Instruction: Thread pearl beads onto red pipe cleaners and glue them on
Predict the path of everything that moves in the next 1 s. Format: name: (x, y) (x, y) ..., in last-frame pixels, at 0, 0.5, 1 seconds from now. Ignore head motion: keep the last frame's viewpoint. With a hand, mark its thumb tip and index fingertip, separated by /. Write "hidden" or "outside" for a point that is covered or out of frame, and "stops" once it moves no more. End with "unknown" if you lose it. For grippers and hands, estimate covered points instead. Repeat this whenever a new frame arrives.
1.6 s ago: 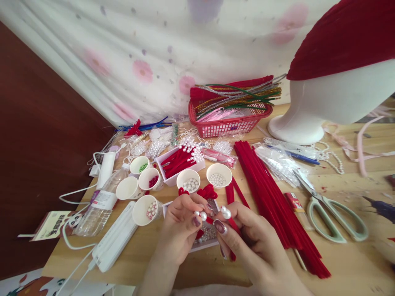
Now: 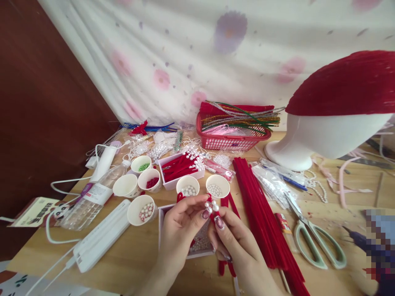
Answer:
left hand: (209, 209)/(206, 201) (213, 211)/(211, 209) (214, 209)/(214, 204)
right hand: (214, 217)/(209, 229) (216, 220)/(216, 241) (212, 222)/(215, 247)

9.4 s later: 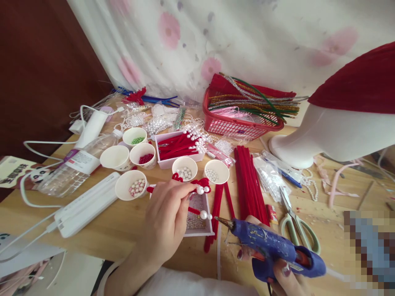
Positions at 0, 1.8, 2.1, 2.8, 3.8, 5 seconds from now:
red pipe cleaners tipped with pearls: (193, 206) (192, 205) (184, 202) (236, 229) (239, 218) (234, 220)
blue hot glue gun: (273, 247) hidden (338, 250) (361, 257) (361, 257) hidden
left hand: (184, 195)/(198, 188) (182, 193)/(194, 190) (178, 190)/(183, 186) (255, 207)/(242, 208) (187, 204)/(194, 209) (211, 217)/(207, 212)

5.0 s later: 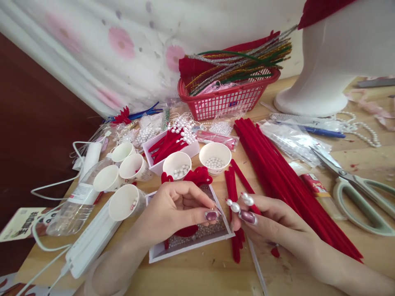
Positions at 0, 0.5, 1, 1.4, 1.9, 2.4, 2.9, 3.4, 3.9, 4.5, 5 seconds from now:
red pipe cleaners tipped with pearls: (248, 208) (249, 222) (245, 230) (246, 231) (243, 234) (244, 231) (239, 224) (236, 228) (240, 212) (234, 219) (233, 224)
left hand: (217, 212)/(211, 208) (217, 217)/(210, 207) (217, 229)/(214, 217) (220, 232)/(218, 222) (222, 234)/(221, 224) (221, 234)/(223, 210) (201, 203)/(205, 200) (195, 204)/(199, 210) (192, 202)/(196, 202) (198, 200)/(199, 205) (197, 190)/(195, 203)
right hand: (239, 213)/(234, 235) (240, 224)/(231, 248) (233, 234)/(233, 258) (237, 232)/(224, 260) (235, 235)/(228, 262) (236, 232)/(228, 259) (245, 221)/(226, 231) (240, 223)/(226, 230) (248, 201)/(248, 223) (241, 208)/(237, 229) (235, 212)/(235, 236)

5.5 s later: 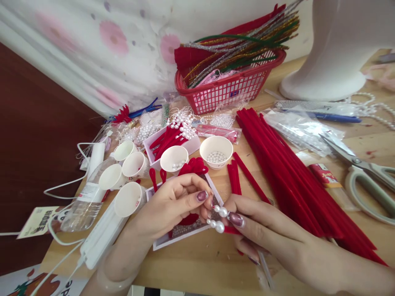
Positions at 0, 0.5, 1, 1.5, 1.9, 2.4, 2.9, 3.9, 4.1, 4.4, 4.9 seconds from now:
red pipe cleaners tipped with pearls: (227, 223) (244, 213) (245, 205) (235, 209) (229, 219) (237, 210) (245, 199) (235, 219) (237, 223) stops
left hand: (213, 193)/(209, 198) (205, 189)/(215, 189) (201, 193)/(207, 194) (199, 179)/(193, 198) (203, 178)/(194, 200) (202, 183)/(201, 187) unknown
right hand: (227, 212)/(235, 239) (245, 202)/(249, 229) (252, 192)/(247, 222) (238, 201)/(248, 230) (227, 213)/(234, 241) (237, 204)/(240, 227) (245, 192)/(244, 214) (241, 216)/(233, 233) (243, 221)/(236, 239) (246, 223)/(235, 239) (245, 221)/(234, 235)

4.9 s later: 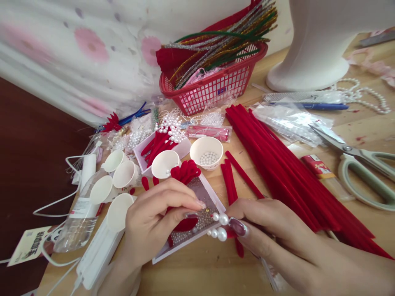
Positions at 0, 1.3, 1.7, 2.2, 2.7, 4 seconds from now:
red pipe cleaners tipped with pearls: (229, 229) (216, 221) (216, 221) (216, 222) (217, 224) (240, 239)
left hand: (192, 206)/(203, 209) (192, 200)/(195, 208) (197, 200)/(198, 207) (199, 205)/(199, 212) (203, 210)/(201, 216) (271, 250)/(264, 241)
right hand: (238, 226)/(228, 242) (230, 220)/(215, 233) (229, 223)/(213, 234) (229, 223)/(216, 237) (232, 230)/(215, 238) (258, 245)/(237, 222)

